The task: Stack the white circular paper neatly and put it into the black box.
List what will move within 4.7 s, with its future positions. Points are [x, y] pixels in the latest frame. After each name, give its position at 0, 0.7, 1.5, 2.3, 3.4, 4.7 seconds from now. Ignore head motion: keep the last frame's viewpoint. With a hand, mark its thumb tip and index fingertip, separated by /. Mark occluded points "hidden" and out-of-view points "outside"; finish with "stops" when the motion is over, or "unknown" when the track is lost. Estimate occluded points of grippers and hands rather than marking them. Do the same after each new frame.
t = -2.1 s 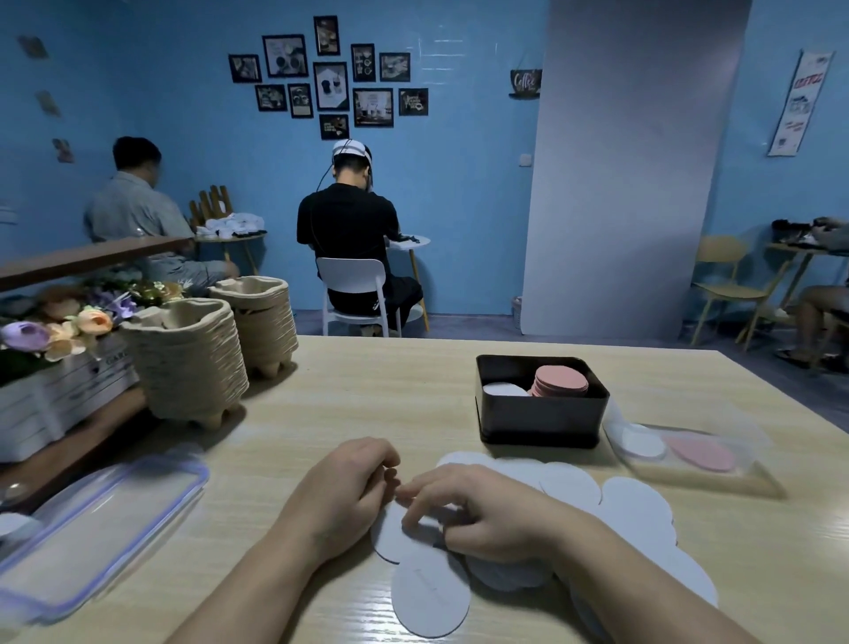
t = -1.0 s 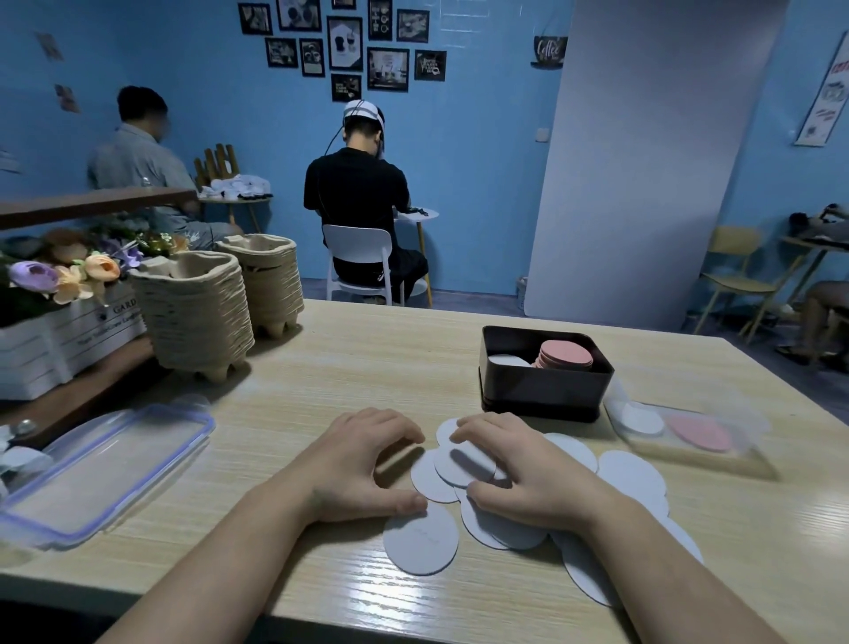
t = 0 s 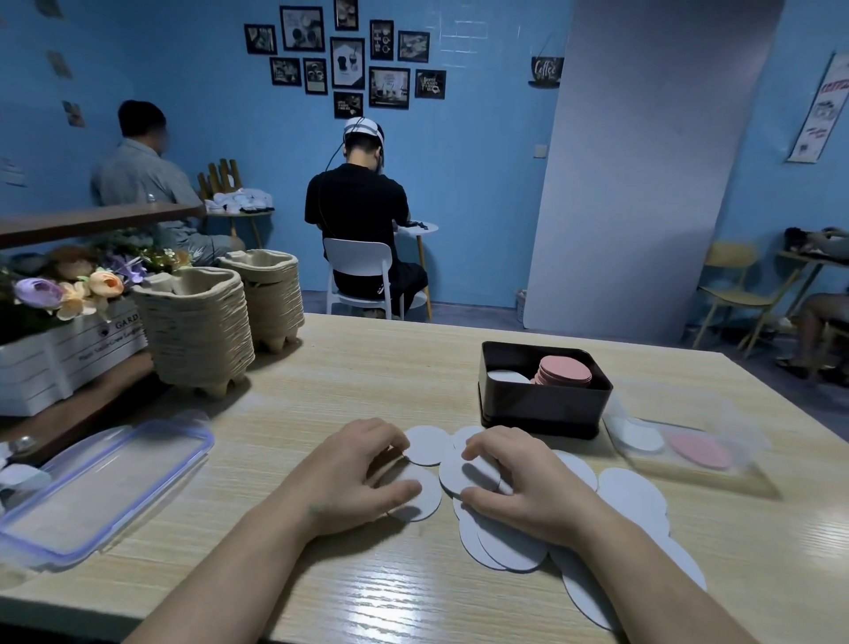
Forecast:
white paper circle stack: [468, 474] [466, 468] [449, 456] [450, 456] [462, 458] [493, 449]
white paper circle: [410, 493] [410, 461] [445, 454] [449, 453] hidden hidden
white paper circle: [426, 445] [426, 445] [426, 445] [426, 445] [426, 445] [452, 437]
left hand: [418, 486]/[410, 451] [421, 490]/[412, 437] [428, 479]/[425, 460] [424, 475]/[431, 455] [431, 483]/[437, 448] [460, 467]/[451, 417]
right hand: [465, 494]/[466, 461] [458, 495]/[461, 451] [451, 482]/[463, 462] [466, 479]/[467, 463] [460, 486]/[469, 459] [486, 478]/[490, 438]

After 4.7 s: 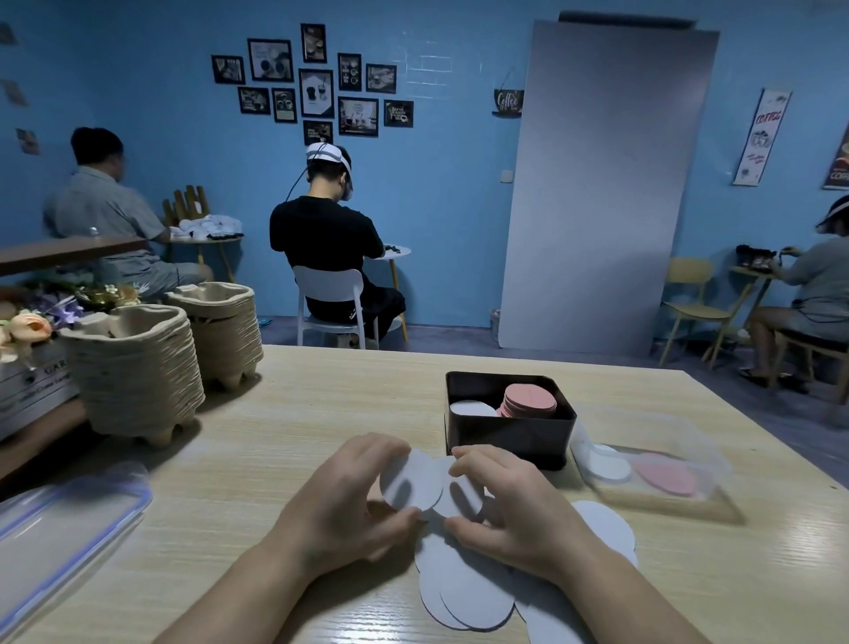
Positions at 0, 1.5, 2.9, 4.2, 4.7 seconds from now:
white paper circle stack: [455, 490] [448, 485] [495, 489] [487, 481] [489, 484]
white paper circle: hidden [414, 499] [443, 473] hidden hidden
left hand: [420, 513]/[411, 458] [426, 509]/[424, 496] [448, 499]/[433, 464] [466, 504]/[465, 478] [466, 510]/[469, 472]
right hand: [448, 523]/[453, 478] [446, 525]/[456, 500] [489, 525]/[503, 497] [483, 519]/[500, 492] [480, 516]/[488, 481]

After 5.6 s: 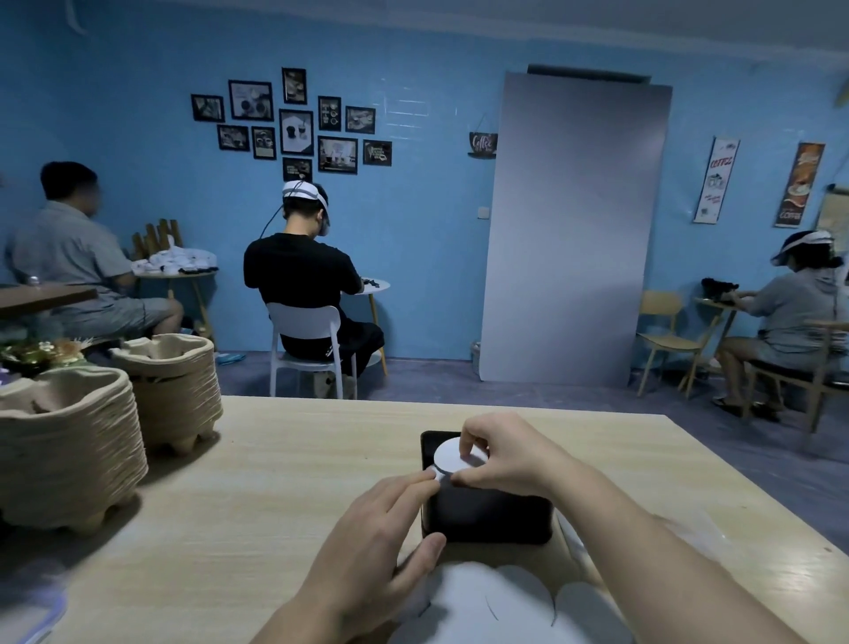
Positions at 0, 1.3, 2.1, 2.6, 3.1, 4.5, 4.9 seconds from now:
white paper circle stack: [459, 457] [451, 477] stops
white paper circle stack: hidden hidden outside outside [480, 602] [495, 574] [491, 584]
white paper circle: hidden [407, 593] [400, 600] [400, 599] [413, 572] hidden hidden
left hand: [440, 536]/[442, 484] [405, 562]/[413, 563] [386, 604]/[398, 575] [387, 616]/[402, 573] [403, 592]/[405, 550] [440, 597]/[446, 578] [450, 637]/[433, 605]
right hand: [455, 479]/[471, 457] [500, 578]/[507, 582] outside outside/[455, 616] [474, 642]/[473, 556] [489, 615]/[508, 581] [485, 633]/[504, 592]

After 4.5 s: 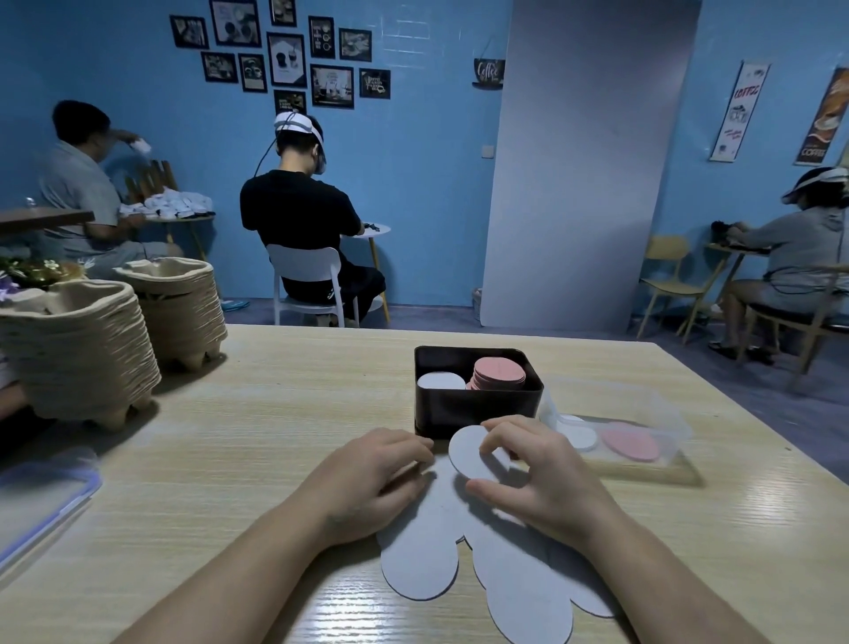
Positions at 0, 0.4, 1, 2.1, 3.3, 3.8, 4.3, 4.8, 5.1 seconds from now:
white paper circle stack: [478, 454] [474, 462] [472, 462] [473, 463] [457, 464] [459, 475] [468, 472] [466, 469] [460, 459]
white paper circle: [419, 563] [419, 563] [421, 505] [418, 465] hidden hidden hidden hidden hidden
white paper circle: hidden hidden hidden hidden [408, 480] [410, 478] [400, 481] [430, 463] [443, 456]
left hand: [428, 473]/[434, 461] [436, 502]/[422, 480] [408, 454]/[387, 459] [431, 501]/[427, 434] [440, 499]/[438, 453] [443, 507]/[440, 453] [412, 508]/[416, 455] [440, 498]/[428, 464] [436, 492]/[434, 439]
right hand: [471, 485]/[489, 461] [467, 498]/[485, 469] [465, 499]/[482, 471] [463, 501]/[478, 468] [453, 502]/[476, 477] [451, 513]/[464, 476] [458, 510]/[472, 474] [449, 509]/[457, 463] [455, 496]/[471, 467]

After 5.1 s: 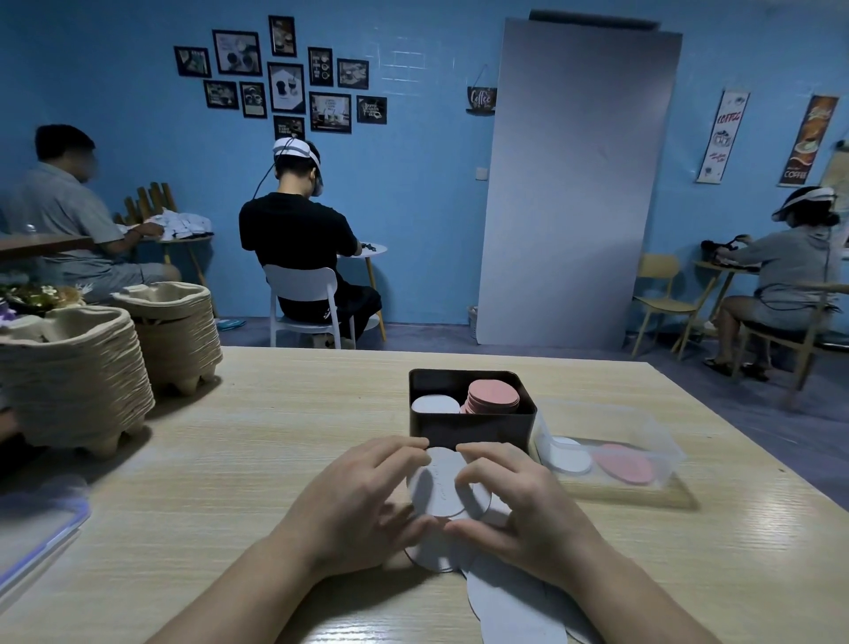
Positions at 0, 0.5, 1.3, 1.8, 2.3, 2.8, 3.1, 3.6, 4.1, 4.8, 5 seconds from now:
white paper circle stack: [454, 485] [452, 491] [452, 500] [470, 437] [455, 375] [433, 393] [434, 399] stops
white paper circle stack: hidden hidden hidden hidden hidden hidden hidden [442, 533] [435, 534] [457, 509] [469, 501]
left hand: [430, 520]/[428, 465] [433, 524]/[431, 479] [432, 533]/[435, 482] [416, 461]/[419, 428] [425, 455]/[428, 403] [426, 452]/[428, 400] [426, 454]/[428, 400] [432, 507]/[433, 486] [440, 566]/[442, 498] [469, 546]/[464, 479] [457, 547]/[458, 460]
right hand: [449, 523]/[465, 493] [444, 528]/[463, 494] [444, 540]/[457, 500] [466, 472]/[477, 436] [452, 396]/[467, 377] [428, 408]/[444, 391] [443, 393]/[454, 386] [491, 473]/[498, 478] [490, 510]/[498, 511] [464, 544]/[461, 492] [471, 536]/[477, 491]

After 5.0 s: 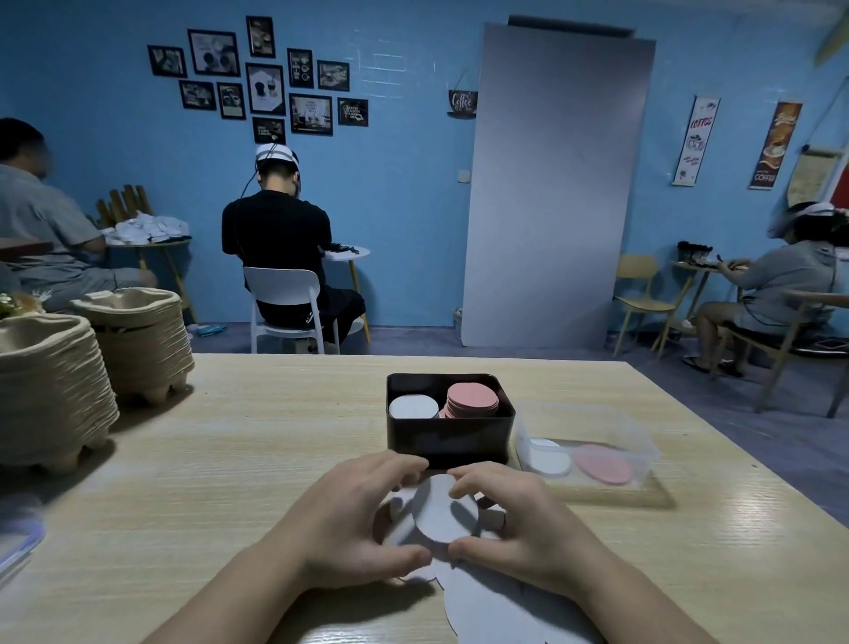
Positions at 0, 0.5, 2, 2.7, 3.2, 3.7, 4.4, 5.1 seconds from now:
white paper circle stack: [446, 509] [458, 497] [444, 495] [465, 486] [466, 492] [466, 494] [463, 494] [449, 493]
white paper circle: [409, 547] [403, 522] [440, 495] hidden hidden hidden hidden hidden
white paper circle: hidden hidden [405, 507] [417, 514] [412, 513] [411, 514] [425, 491] hidden
left hand: [433, 556]/[435, 466] [403, 556]/[409, 483] [429, 527]/[421, 486] [424, 532]/[413, 500] [425, 533]/[409, 501] [432, 543]/[423, 496] [424, 531]/[411, 501] [434, 529]/[423, 493]
right hand: [448, 544]/[454, 498] [464, 532]/[471, 495] [447, 531]/[459, 503] [463, 524]/[470, 488] [461, 533]/[472, 492] [460, 536]/[472, 492] [454, 535]/[459, 487] [447, 532]/[461, 497]

